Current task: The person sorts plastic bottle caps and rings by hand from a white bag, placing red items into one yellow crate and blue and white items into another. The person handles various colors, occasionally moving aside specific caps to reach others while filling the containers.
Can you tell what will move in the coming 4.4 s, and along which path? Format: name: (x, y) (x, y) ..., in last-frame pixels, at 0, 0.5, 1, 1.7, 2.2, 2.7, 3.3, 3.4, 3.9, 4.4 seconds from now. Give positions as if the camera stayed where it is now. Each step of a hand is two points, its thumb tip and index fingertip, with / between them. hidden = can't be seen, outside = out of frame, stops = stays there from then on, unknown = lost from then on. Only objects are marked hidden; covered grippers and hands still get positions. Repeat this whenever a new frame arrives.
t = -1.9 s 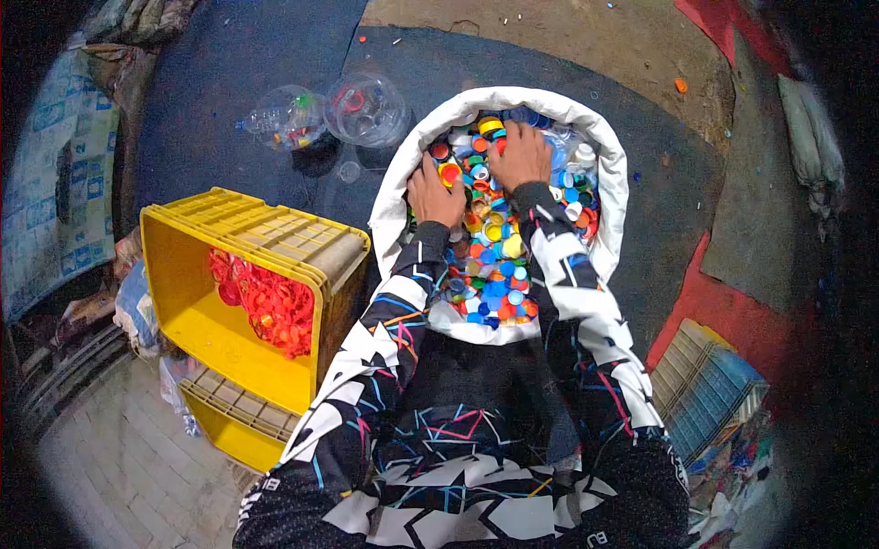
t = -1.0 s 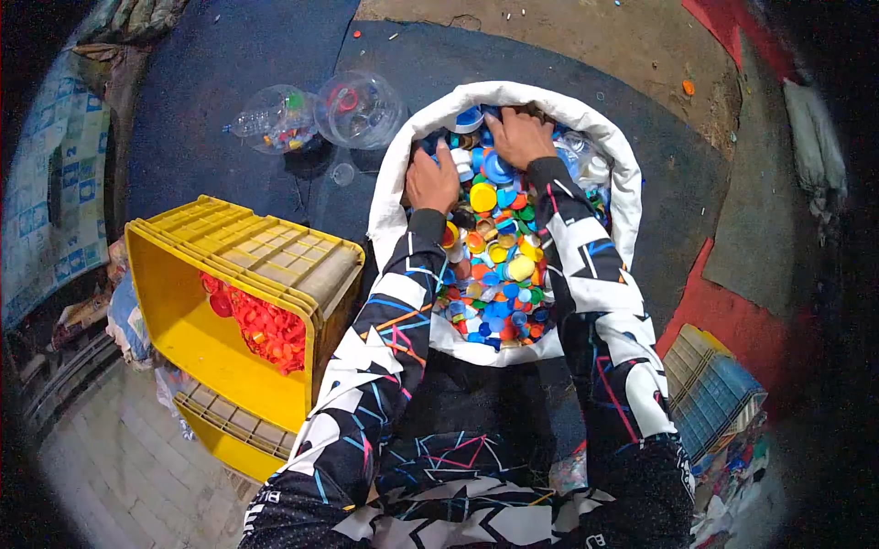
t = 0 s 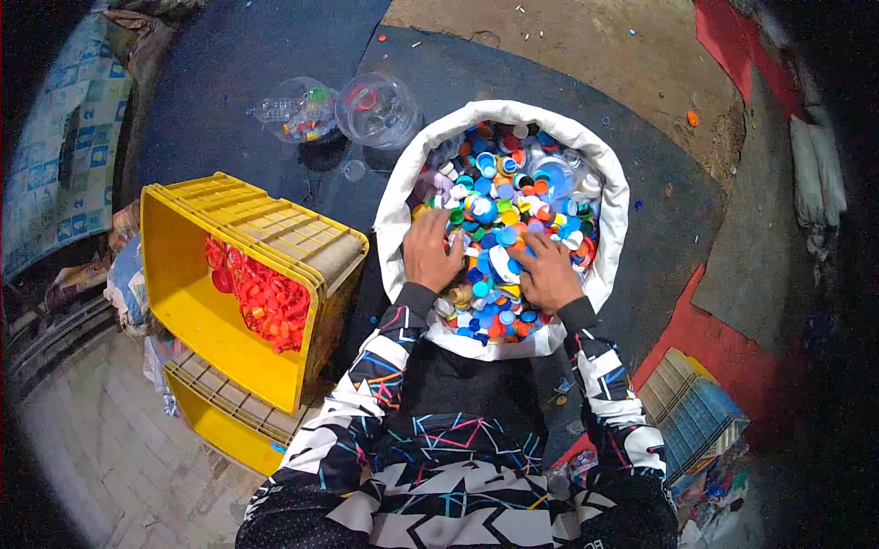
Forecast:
large white lid: hidden (458, 278) (449, 285) (432, 314) (445, 329) (452, 313) (460, 295) (451, 315) (358, 402) (269, 475)
large blue cap: hidden hidden hidden hidden (515, 209) (544, 297) (541, 306) (539, 306) (420, 376) (274, 474)
left hand: (461, 235)/(450, 211) (433, 262)/(433, 236) (444, 290)/(445, 270) (419, 304)/(439, 293) (473, 306)/(464, 305) (475, 265)/(452, 242) (462, 259)/(457, 255) (451, 275)/(448, 268) (332, 383)/(335, 379) (272, 469)/(266, 466)
right hand: (530, 275)/(515, 251) (486, 309)/(483, 272) (519, 315)/(523, 292) (508, 234)/(515, 216) (508, 221)/(529, 191) (539, 315)/(542, 278) (531, 325)/(538, 288) (531, 327)/(532, 287) (430, 391)/(404, 370) (278, 479)/(270, 468)

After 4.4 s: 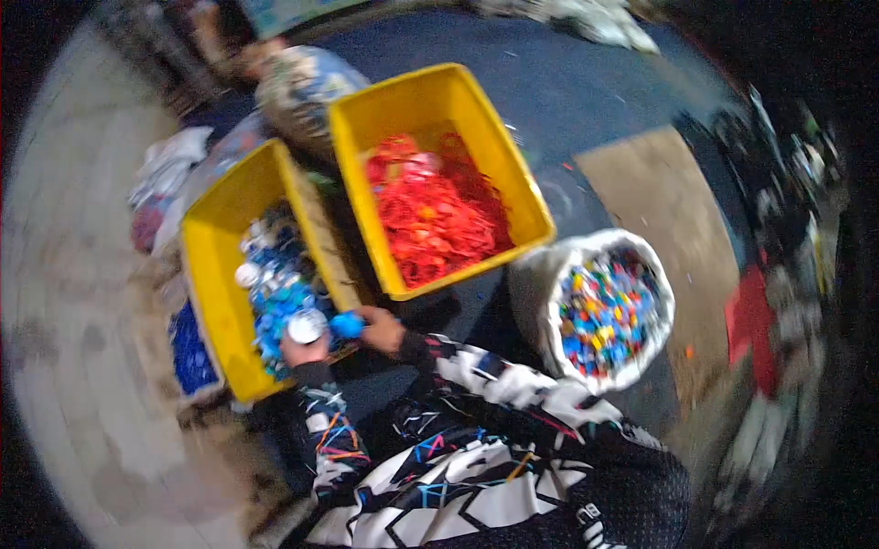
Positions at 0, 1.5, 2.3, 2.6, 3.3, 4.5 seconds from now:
left hand: (320, 324)/(307, 317) (593, 326)/(588, 325) (634, 290)/(636, 282) (636, 294)/(637, 286) (632, 295)/(629, 290) (633, 290)/(638, 284)
right hand: (351, 333)/(346, 318) (633, 312)/(643, 303) (630, 309)/(640, 310) (644, 324)/(643, 324) (648, 314)/(645, 316) (652, 320)/(649, 322)

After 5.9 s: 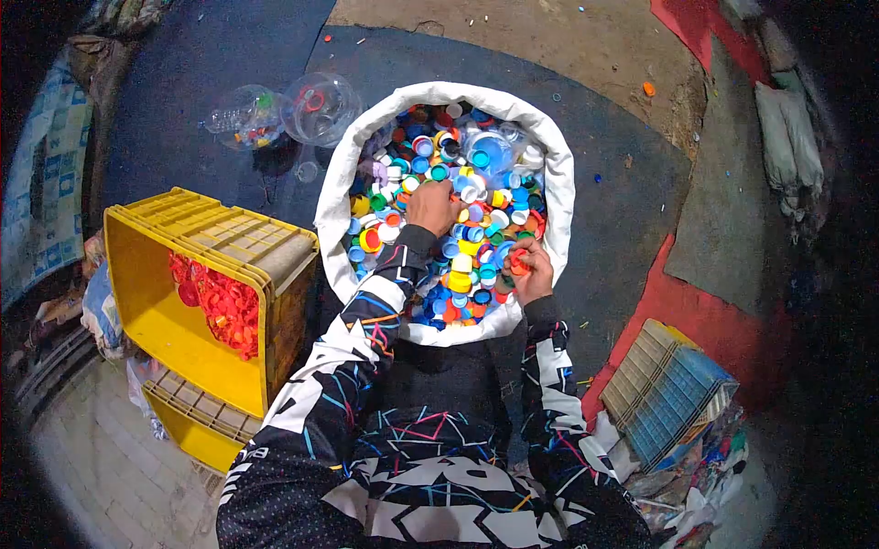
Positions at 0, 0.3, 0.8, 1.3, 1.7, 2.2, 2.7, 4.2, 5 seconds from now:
handful of red caps: (518, 261) (520, 259) (524, 256) (527, 254) (526, 259) (513, 260) hidden (277, 355) hidden
left hand: (466, 204)/(447, 193) (457, 201)/(441, 201) (427, 207)/(424, 213) (460, 206)/(442, 201) (450, 217)/(441, 211) (421, 256)/(408, 248) (401, 250)/(405, 258) (227, 373)/(234, 360) (200, 350)/(207, 354)
right hand: (526, 252)/(519, 248) (510, 221)/(516, 222) (504, 214)/(514, 210) (509, 249)/(519, 247) (509, 255)/(517, 253) (519, 236)/(514, 246) (464, 230)/(480, 221) (260, 338)/(259, 341) (309, 346)/(307, 325)

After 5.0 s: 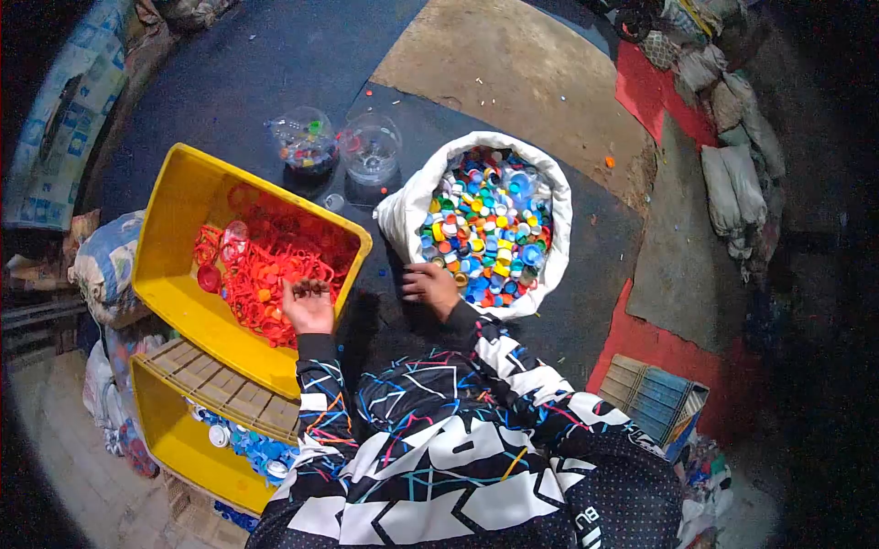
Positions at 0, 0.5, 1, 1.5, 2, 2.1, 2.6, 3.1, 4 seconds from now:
light blue spouted lid: hidden (538, 251) (535, 245) (483, 274) (459, 302) (459, 305) (402, 338) (290, 476) hidden
small light blue cap: hidden hidden hidden hidden hidden (515, 232) (462, 294) (298, 444) hidden
left hand: (285, 282)/(296, 284) (455, 256)/(461, 261) (512, 255)/(512, 263) (470, 253)/(485, 253) (442, 284)/(458, 277) (441, 289)/(456, 281) (378, 332)/(398, 318) (277, 485)/(278, 475) (404, 311)/(406, 314)
right hand: (414, 279)/(408, 267) (540, 259)/(547, 243) (537, 252)/(543, 228) (524, 243)/(522, 234) (509, 236)/(512, 224) (511, 237)/(514, 223) (469, 296)/(449, 282) (295, 444)/(290, 441) (483, 301)/(484, 288)

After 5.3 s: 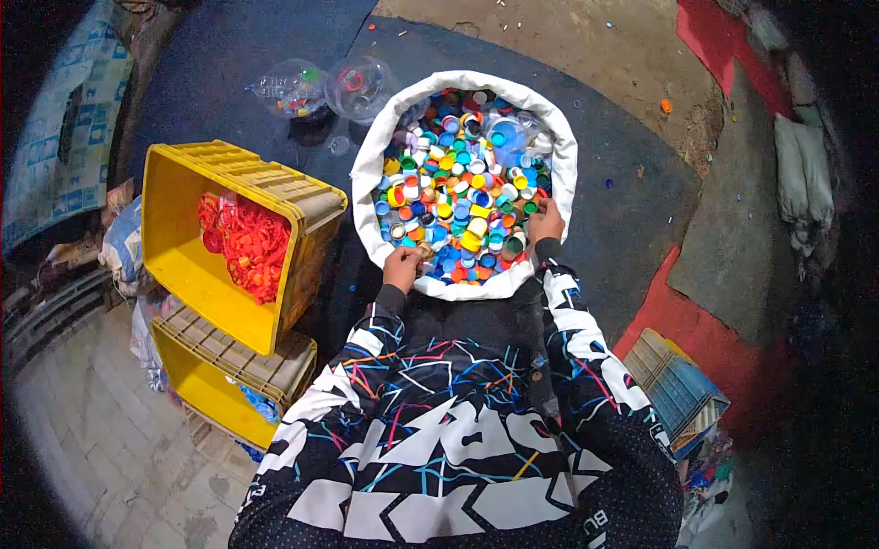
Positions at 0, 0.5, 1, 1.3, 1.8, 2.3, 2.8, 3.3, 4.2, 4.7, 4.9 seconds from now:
left hand: (420, 252)/(421, 255) (421, 248)/(420, 245) (425, 246)/(422, 240) (415, 251)/(411, 245) (462, 221)/(447, 213) (471, 216)/(450, 203) (415, 219)/(418, 216) (424, 209)/(411, 208) (391, 228)/(399, 224) (396, 230)/(400, 224) (398, 228)/(403, 223)
right hand: (537, 212)/(540, 203) (488, 233)/(490, 227) (486, 208)/(495, 201) (472, 200)/(482, 189) (493, 216)/(504, 202) (505, 247)/(514, 232) (515, 217)/(507, 216) (518, 238)/(515, 237) (507, 247)/(510, 242) (497, 195)/(504, 188) (492, 176)/(497, 172)

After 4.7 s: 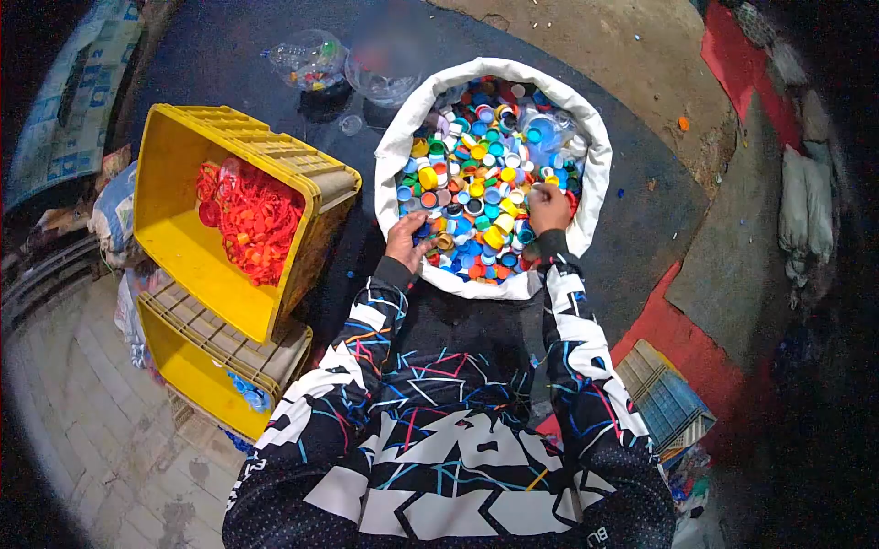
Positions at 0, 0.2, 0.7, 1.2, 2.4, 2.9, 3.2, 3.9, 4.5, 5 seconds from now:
dark blue cap: (425, 230) (428, 231) (396, 263) (411, 310) (405, 316) (307, 392) (261, 436) hidden hidden hidden
dark blue caps: hidden hidden (531, 231) hidden (470, 277) (341, 363) (265, 425) hidden hidden hidden
left hand: (421, 218)/(425, 212) (425, 216)/(430, 212) (387, 258)/(392, 245) (400, 295)/(408, 293) (396, 319)/(404, 295) (307, 395)/(301, 382) (270, 438)/(257, 433) (249, 466)/(247, 460) (297, 370)/(307, 363) (416, 307)/(423, 305)
right hand: (531, 193)/(538, 187) (528, 172)/(533, 169) (534, 209)/(529, 214) (458, 267)/(458, 266) (482, 276)/(455, 255) (340, 366)/(328, 357) (267, 428)/(258, 423) (247, 441)/(245, 439) (332, 337)/(332, 323) (530, 250)/(533, 243)

